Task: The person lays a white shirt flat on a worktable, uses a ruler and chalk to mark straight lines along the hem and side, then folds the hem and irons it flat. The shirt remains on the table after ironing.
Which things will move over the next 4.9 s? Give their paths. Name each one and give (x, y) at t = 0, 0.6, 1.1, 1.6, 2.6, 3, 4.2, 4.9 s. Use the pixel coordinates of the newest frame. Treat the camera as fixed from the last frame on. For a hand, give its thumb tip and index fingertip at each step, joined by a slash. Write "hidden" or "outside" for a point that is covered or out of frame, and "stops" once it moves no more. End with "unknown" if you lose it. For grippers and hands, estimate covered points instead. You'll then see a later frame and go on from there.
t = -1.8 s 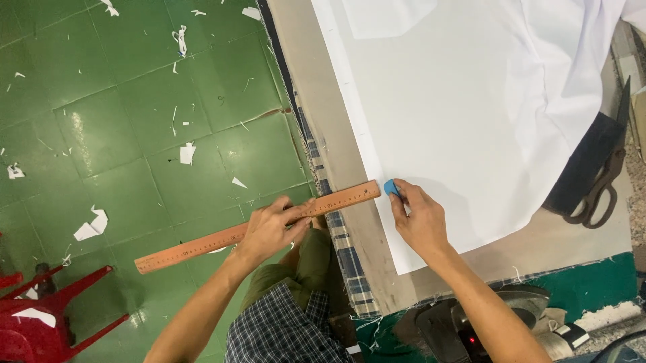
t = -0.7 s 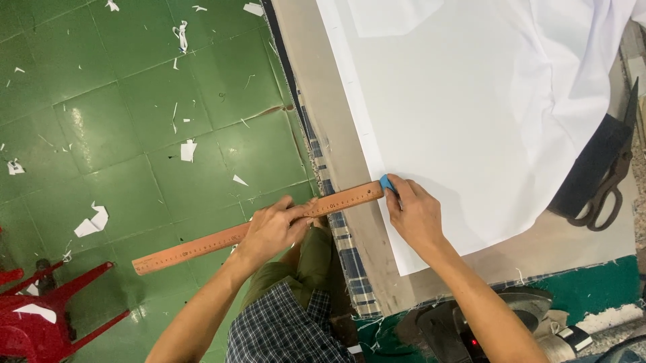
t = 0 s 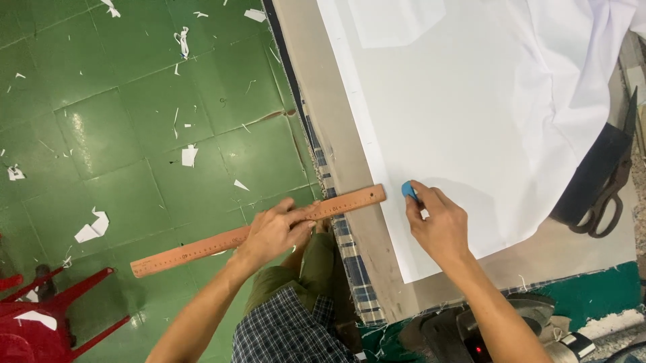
long wooden ruler: (258, 231) (244, 185) (248, 183) (247, 184) (180, 203) (152, 123) (186, 8) (187, 12)
blue tailor's chalk: (408, 190) (396, 148) (383, 142) (378, 139) (410, 147) (417, 101) outside outside
left hand: (311, 222)/(312, 214) (297, 178)/(302, 166) (299, 177)/(303, 166) (300, 178)/(303, 169) (222, 184)/(218, 164) (207, 106)/(205, 85) (239, 8)/outside (241, 11)/(246, 1)
right hand: (412, 199)/(412, 185) (402, 159)/(405, 144) (387, 153)/(390, 138) (381, 149)/(383, 135) (415, 158)/(420, 141) (422, 111)/(426, 103) outside outside

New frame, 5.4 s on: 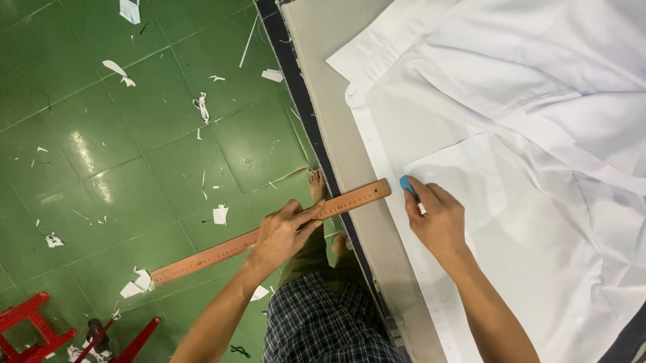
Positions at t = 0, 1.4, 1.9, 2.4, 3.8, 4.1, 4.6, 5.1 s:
long wooden ruler: (271, 233) (251, 188) (253, 193) (302, 312) (314, 329) (312, 329) (293, 293) (295, 281)
blue tailor's chalk: (406, 183) (378, 134) (427, 162) (464, 277) (428, 278) (425, 281) (440, 257) (423, 238)
left hand: (316, 220)/(322, 208) (297, 178)/(304, 165) (298, 186)/(301, 173) (341, 297)/(345, 283) (359, 316)/(358, 306) (359, 316)/(359, 305) (340, 278)/(342, 265) (339, 269)/(342, 258)
right hand: (410, 192)/(409, 181) (383, 143)/(383, 131) (430, 173)/(431, 161) (467, 286)/(471, 274) (433, 285)/(431, 275) (431, 286)/(429, 277) (446, 266)/(447, 257) (427, 247)/(428, 237)

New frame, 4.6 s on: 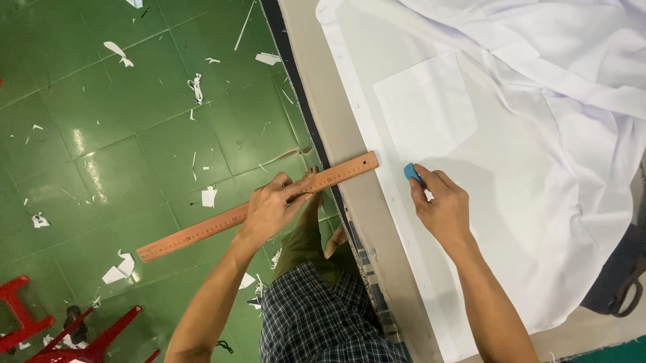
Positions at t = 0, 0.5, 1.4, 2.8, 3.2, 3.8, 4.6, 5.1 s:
long wooden ruler: (258, 207) (261, 195) (261, 200) outside outside (495, 324) (626, 204) (588, 196)
blue tailor's chalk: (410, 171) (391, 150) (396, 149) outside outside outside outside outside
left hand: (308, 195)/(311, 182) (308, 189)/(312, 179) (309, 192)/(314, 181) outside outside (548, 277)/(541, 278) (613, 128)/(609, 141) (572, 128)/(570, 135)
right hand: (416, 181)/(416, 169) (398, 165)/(398, 153) (403, 166)/(400, 155) outside outside outside outside outside/(633, 243)

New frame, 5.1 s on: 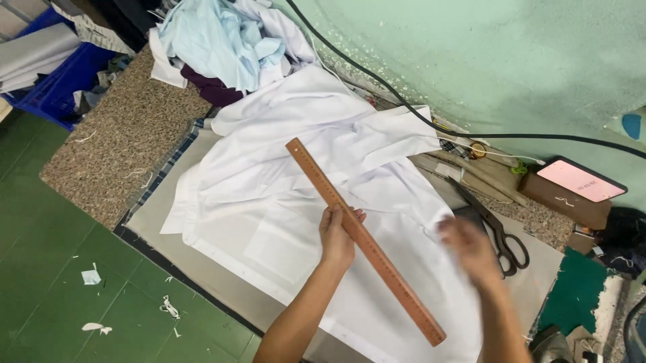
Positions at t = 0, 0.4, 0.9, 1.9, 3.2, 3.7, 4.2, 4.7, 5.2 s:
long wooden ruler: (364, 240) (382, 190) (375, 185) (408, 158) stops
white shirt: (318, 202) (316, 214) (270, 235) (278, 234) (192, 202) (287, 201) (297, 222) (305, 214) (304, 213)
left hand: (337, 206)/(342, 208) (319, 174)/(318, 175) (190, 315)/(195, 291) (178, 202)/(151, 195) unknown
right hand: (449, 226)/(444, 225) (389, 257)/(413, 242) (399, 237)/(408, 221) (387, 277)/(389, 276) outside outside outside/(426, 352) (419, 361)/(431, 348) (431, 354)/(433, 352)

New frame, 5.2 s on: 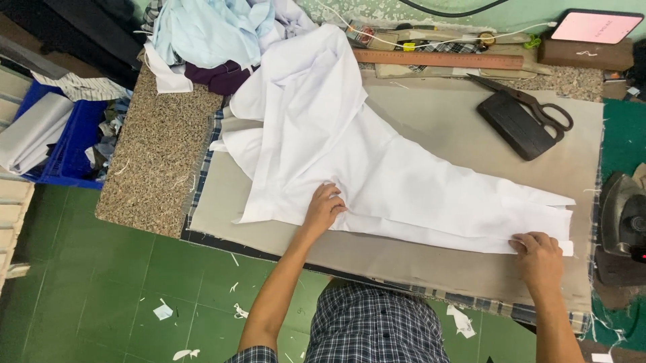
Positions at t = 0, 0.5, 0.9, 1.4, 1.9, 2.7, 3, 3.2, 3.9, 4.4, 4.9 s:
white shirt: (348, 156) (345, 151) (325, 143) (327, 159) (281, 43) (311, 153) (308, 151) (308, 151) (304, 155) (293, 151) (293, 151)
left hand: (346, 206)/(341, 208) (339, 201)/(338, 202) (295, 197)/(302, 186) (237, 143)/(233, 141) (165, 90)/(169, 98) (269, 226)/(271, 226) (257, 230)/(260, 227) (256, 224)/(250, 217) (301, 177)/(281, 169) (336, 147)/(326, 136) (371, 199)/(358, 176)
right hand: (514, 239)/(515, 237) (545, 234)/(539, 233) (593, 238)/(600, 223) (529, 193)/(513, 179) (569, 103)/(571, 101) (437, 265)/(440, 257) (418, 285)/(430, 266) (442, 285)/(449, 276) (395, 222)/(400, 203) (394, 221)/(398, 202) (380, 216)/(385, 199)

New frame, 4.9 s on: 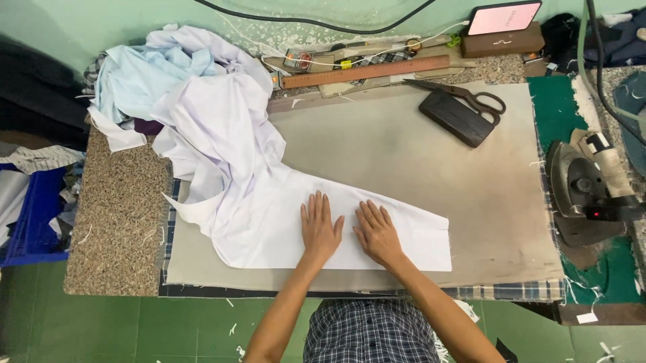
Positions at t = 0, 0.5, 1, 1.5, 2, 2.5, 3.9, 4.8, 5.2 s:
steam iron: (587, 182) (587, 182) (591, 180) (605, 193) (466, 181) (471, 182) (529, 242) (481, 197) (547, 264)
left hand: (341, 214)/(324, 194) (346, 222)/(326, 202) (401, 215)/(375, 192) (400, 237)/(367, 224) (374, 243)/(346, 236) (386, 238)/(358, 229) (435, 154)/(414, 137) (402, 234)/(378, 219) (490, 215)/(464, 190)
right hand: (354, 229)/(355, 211) (422, 240)/(428, 226) (605, 166)/(624, 165) (602, 177)/(621, 176) (463, 174)/(471, 161) (463, 169)/(472, 160) (529, 230)/(540, 225) (472, 180)/(487, 181) (546, 252)/(558, 244)

